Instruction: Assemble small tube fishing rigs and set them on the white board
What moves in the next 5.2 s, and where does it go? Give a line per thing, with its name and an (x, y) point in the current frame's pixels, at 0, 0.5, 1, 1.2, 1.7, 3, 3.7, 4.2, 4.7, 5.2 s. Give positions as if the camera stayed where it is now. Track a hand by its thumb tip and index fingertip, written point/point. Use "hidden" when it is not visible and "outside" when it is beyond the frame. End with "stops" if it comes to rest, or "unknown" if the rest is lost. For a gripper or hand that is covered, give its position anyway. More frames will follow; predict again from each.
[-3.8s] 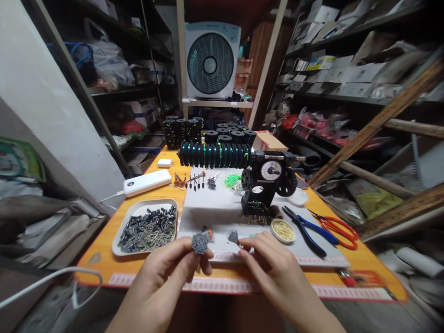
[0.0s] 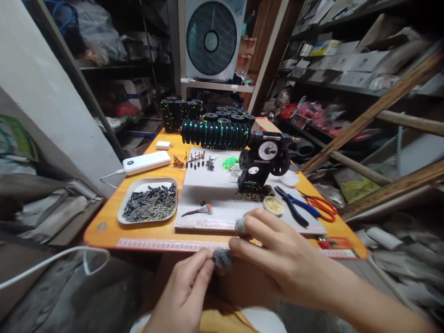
large grey bundle of rig pieces: (219, 259) (215, 282) (209, 284) (208, 290) (204, 273) (206, 276) (205, 300) (201, 241) (199, 203) (197, 175)
small grey bundle of rig pieces: (227, 258) (221, 271) (218, 276) (218, 282) (219, 257) (216, 254) (212, 281) (188, 196) (156, 174) (158, 175)
left hand: (214, 258)/(220, 278) (208, 277)/(208, 302) (206, 274)/(196, 308) (207, 278)/(195, 314) (197, 270)/(199, 292) (203, 269)/(200, 297) (199, 285)/(197, 314) unknown
right hand: (252, 239)/(238, 247) (240, 250)/(232, 259) (237, 264)/(228, 262) (233, 267)/(228, 264) (230, 241)/(236, 261) (228, 247)/(223, 258) (228, 276)/(224, 279) (189, 200)/(191, 207) (159, 185)/(160, 177) (244, 234)/(231, 232)

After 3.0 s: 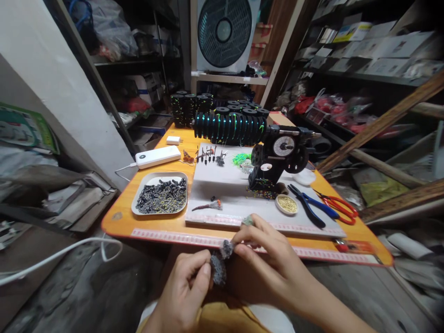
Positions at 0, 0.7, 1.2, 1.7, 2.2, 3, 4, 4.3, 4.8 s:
large grey bundle of rig pieces: (217, 270) (215, 293) (212, 236) (210, 197) (208, 170) (196, 183) (195, 201) (196, 199) (173, 191)
small grey bundle of rig pieces: (227, 249) (225, 275) (199, 190) (167, 168) stops
orange-tipped bundle of rig pieces: (216, 204) (216, 204) (216, 204) (216, 204) (216, 204) (216, 204) (211, 217) (210, 210) (203, 206)
left hand: (214, 263)/(210, 290) (210, 278)/(208, 305) unknown
right hand: (240, 243)/(235, 253) (242, 272)/(236, 275) (200, 195)/(202, 201) (169, 178)/(170, 171) (257, 231)/(243, 228) (248, 229)/(236, 226) (221, 215)/(218, 219) (223, 203)/(210, 193) (210, 191)/(206, 199)

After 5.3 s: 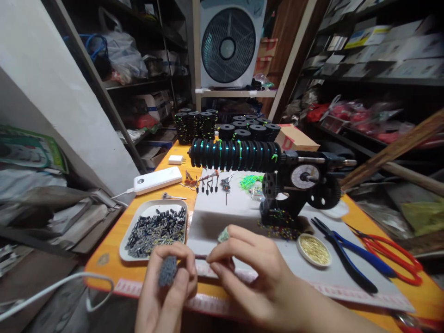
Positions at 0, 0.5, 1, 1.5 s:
large grey bundle of rig pieces: (178, 254) (194, 255) (199, 255) (184, 253)
right hand: (219, 264)/(212, 275) (209, 245)/(207, 253) (212, 245)/(206, 254) (215, 246)/(212, 260)

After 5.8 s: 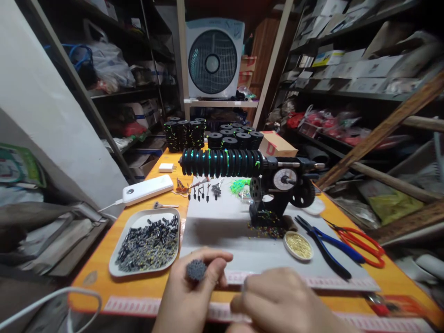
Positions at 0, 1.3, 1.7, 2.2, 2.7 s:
large grey bundle of rig pieces: (196, 270) (187, 278) (182, 281) (188, 294) (174, 283)
orange-tipped bundle of rig pieces: hidden (205, 254) (194, 254) (202, 264) (187, 258)
left hand: (225, 256)/(232, 262) (211, 251)/(212, 264) (206, 255)/(203, 263) (212, 259)/(209, 270) (199, 258)/(197, 268)

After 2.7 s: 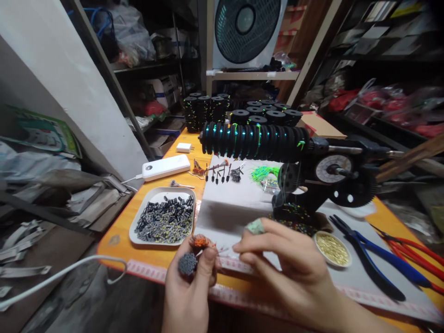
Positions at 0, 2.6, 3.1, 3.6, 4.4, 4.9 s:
large grey bundle of rig pieces: (187, 265) (195, 280) (204, 285) (202, 282) (165, 280) hidden
orange-tipped bundle of rig pieces: (201, 242) (201, 260) (208, 260) (209, 264) (168, 255) hidden
left hand: (215, 245)/(211, 254) (229, 252)/(223, 267) (229, 249)/(226, 269) (238, 259)/(227, 279) (200, 248)/(196, 255) unknown
right hand: (246, 251)/(237, 257) (246, 260)/(236, 266) (251, 263)/(245, 270) (251, 260)/(246, 270) (253, 253)/(251, 262) (250, 279)/(239, 269)

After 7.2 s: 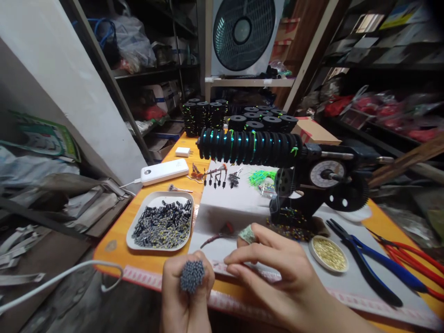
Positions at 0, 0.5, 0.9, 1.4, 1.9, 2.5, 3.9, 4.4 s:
large grey bundle of rig pieces: (192, 276) (165, 257) (146, 245) (126, 231) (175, 220) (183, 234) (167, 268) hidden
small black tube rig: hidden hidden hidden hidden hidden (222, 246) (227, 269) (237, 177)
right hand: (236, 260)/(228, 271) (236, 262)/(226, 268) (236, 268)/(231, 280) (237, 269)/(228, 282) (238, 267)/(229, 277) (244, 258)/(246, 271) (237, 264)/(228, 272) (247, 177)/(238, 178)

